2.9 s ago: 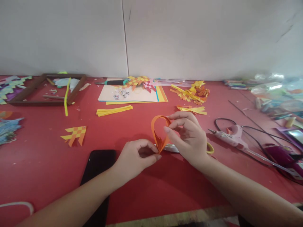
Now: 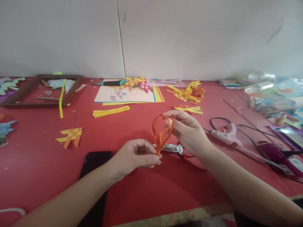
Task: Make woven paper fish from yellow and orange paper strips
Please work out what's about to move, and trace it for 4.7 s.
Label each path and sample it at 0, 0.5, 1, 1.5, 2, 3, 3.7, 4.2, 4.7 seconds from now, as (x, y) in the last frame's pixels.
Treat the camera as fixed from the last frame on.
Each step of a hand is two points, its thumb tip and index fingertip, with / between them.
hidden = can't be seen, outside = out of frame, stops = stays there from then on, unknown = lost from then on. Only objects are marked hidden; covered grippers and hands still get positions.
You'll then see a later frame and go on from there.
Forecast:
bunch of orange paper strips: (162, 132) (161, 133) (160, 132) (162, 132) (162, 129) (148, 110) (137, 147) (137, 147) (141, 147)
left hand: (160, 159)/(153, 154) (161, 159)/(153, 154) (158, 156)/(153, 153) (156, 156)/(154, 156) (159, 155)/(152, 152) (146, 105)/(147, 120) (151, 123)/(159, 136) (154, 131)/(161, 138) (156, 128)/(163, 135)
right hand: (167, 121)/(165, 116) (169, 119)/(165, 119) (168, 121)/(168, 118) (171, 121)/(174, 117) (169, 115)/(169, 113) (158, 114)/(154, 110) (166, 122)/(160, 127) (167, 121)/(161, 124) (167, 118)/(162, 122)

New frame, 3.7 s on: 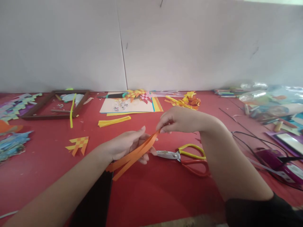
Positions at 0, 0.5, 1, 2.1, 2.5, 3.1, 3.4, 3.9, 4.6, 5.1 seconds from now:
bunch of orange paper strips: (137, 153) (137, 154) (141, 153) (142, 121) (142, 156) (138, 159) (137, 158) (138, 160) (137, 163) (137, 163)
left hand: (149, 131)/(157, 143) (152, 138)/(158, 145) (154, 135)/(160, 142) (139, 122)/(143, 121) (143, 134)/(160, 139) (150, 119)/(150, 121) (144, 116)/(144, 118) (143, 117)/(143, 117) stops
right hand: (162, 130)/(157, 135) (163, 129)/(158, 132) (163, 127)/(160, 130) (170, 104)/(166, 95) (166, 117)/(164, 110) (152, 117)/(149, 110) (146, 110)/(145, 107) (146, 109)/(143, 109) (146, 112)/(140, 107) (145, 113)/(139, 112)

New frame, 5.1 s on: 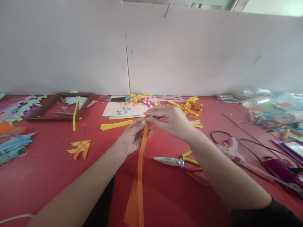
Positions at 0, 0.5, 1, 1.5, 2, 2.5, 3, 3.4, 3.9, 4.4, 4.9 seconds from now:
bunch of orange paper strips: (140, 170) (140, 169) (137, 163) (142, 153) (159, 124) (164, 120) (158, 115) (141, 114) (134, 117) (141, 110) (165, 117)
left hand: (146, 121)/(146, 120) (145, 118)/(144, 118) (148, 118)/(151, 120) (153, 123)/(160, 125) (155, 130)/(160, 136) (153, 129)/(158, 138) (148, 125)/(155, 131) (139, 124)/(145, 124) (132, 120)/(140, 120) (141, 123)/(147, 123) (138, 134)/(137, 139)
right hand: (149, 118)/(143, 116) (149, 117)/(142, 113) (154, 112)/(149, 114) (161, 105)/(156, 106) (187, 92)/(184, 91) (192, 90)/(188, 90) (186, 90)/(182, 90) (152, 112)/(146, 115) (139, 130)/(138, 137) (159, 108)/(155, 110) (194, 100)/(197, 101)

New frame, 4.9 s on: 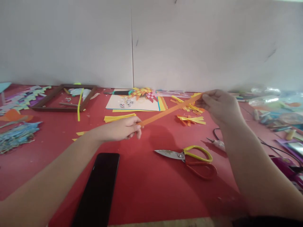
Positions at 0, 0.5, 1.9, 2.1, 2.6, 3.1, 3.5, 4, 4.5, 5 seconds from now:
bunch of orange paper strips: (169, 111) (149, 135) (147, 133) (147, 135) (154, 120) (149, 137) (150, 138) (150, 139) (146, 136) (145, 137)
left hand: (142, 126)/(141, 131) (115, 135)/(118, 136) (117, 139)/(118, 138) (117, 138)/(116, 139) (132, 141)/(125, 142) (122, 150)/(119, 145) (132, 140)/(130, 135) (139, 138)/(138, 137) (132, 135)/(130, 135) (131, 136)/(128, 137)
right hand: (200, 95)/(203, 96) (182, 133)/(180, 134) (180, 136)/(175, 136) (180, 134)/(174, 136) (186, 115)/(187, 109) (180, 125)/(177, 121) (180, 133)/(175, 129) (164, 130)/(161, 130) (163, 127)/(162, 128) (164, 128)/(162, 131)

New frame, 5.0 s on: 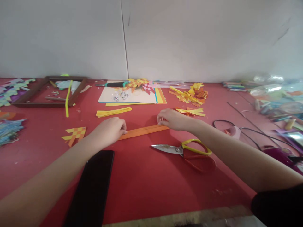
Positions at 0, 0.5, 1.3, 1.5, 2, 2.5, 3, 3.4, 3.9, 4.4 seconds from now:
bunch of orange paper strips: (142, 131) (141, 131) (141, 121) (141, 126) (141, 133) (144, 133) (140, 133) (139, 133) stops
left hand: (126, 131)/(123, 132) (121, 131)/(120, 133) (121, 122)/(119, 123) (119, 129)/(116, 130) (119, 137)/(115, 136) (130, 133)/(127, 129) (156, 133)/(156, 130) (156, 129)/(157, 131) (159, 130)/(159, 131) (162, 129)/(162, 131)
right hand: (161, 122)/(159, 124) (162, 123)/(161, 126) (162, 117)/(160, 118) (166, 118)/(164, 118) (168, 124)/(170, 123) (178, 120)/(176, 119) (182, 122)/(176, 121) (178, 124)/(176, 122) (176, 128)/(173, 127) (176, 126)/(174, 128)

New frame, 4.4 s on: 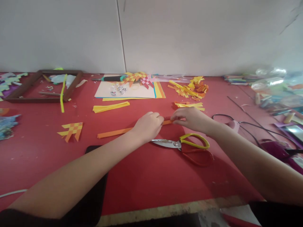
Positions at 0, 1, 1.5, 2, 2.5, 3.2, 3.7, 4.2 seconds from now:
bunch of orange paper strips: (135, 129) (135, 128) (134, 128) (138, 128) (138, 129) (152, 122) stops
left hand: (160, 123)/(160, 125) (159, 122)/(160, 122) (158, 123)/(161, 122) (159, 123)/(161, 122) (159, 123)/(161, 122) (148, 125)/(149, 126) (126, 127)/(128, 129) (130, 126)/(132, 128)
right hand: (175, 121)/(172, 123) (174, 119)/(173, 121) (177, 123)/(173, 122) (177, 123)/(174, 118) (174, 123)/(173, 118) (184, 116)/(182, 114) (188, 115)/(185, 113) (184, 114)/(180, 112)

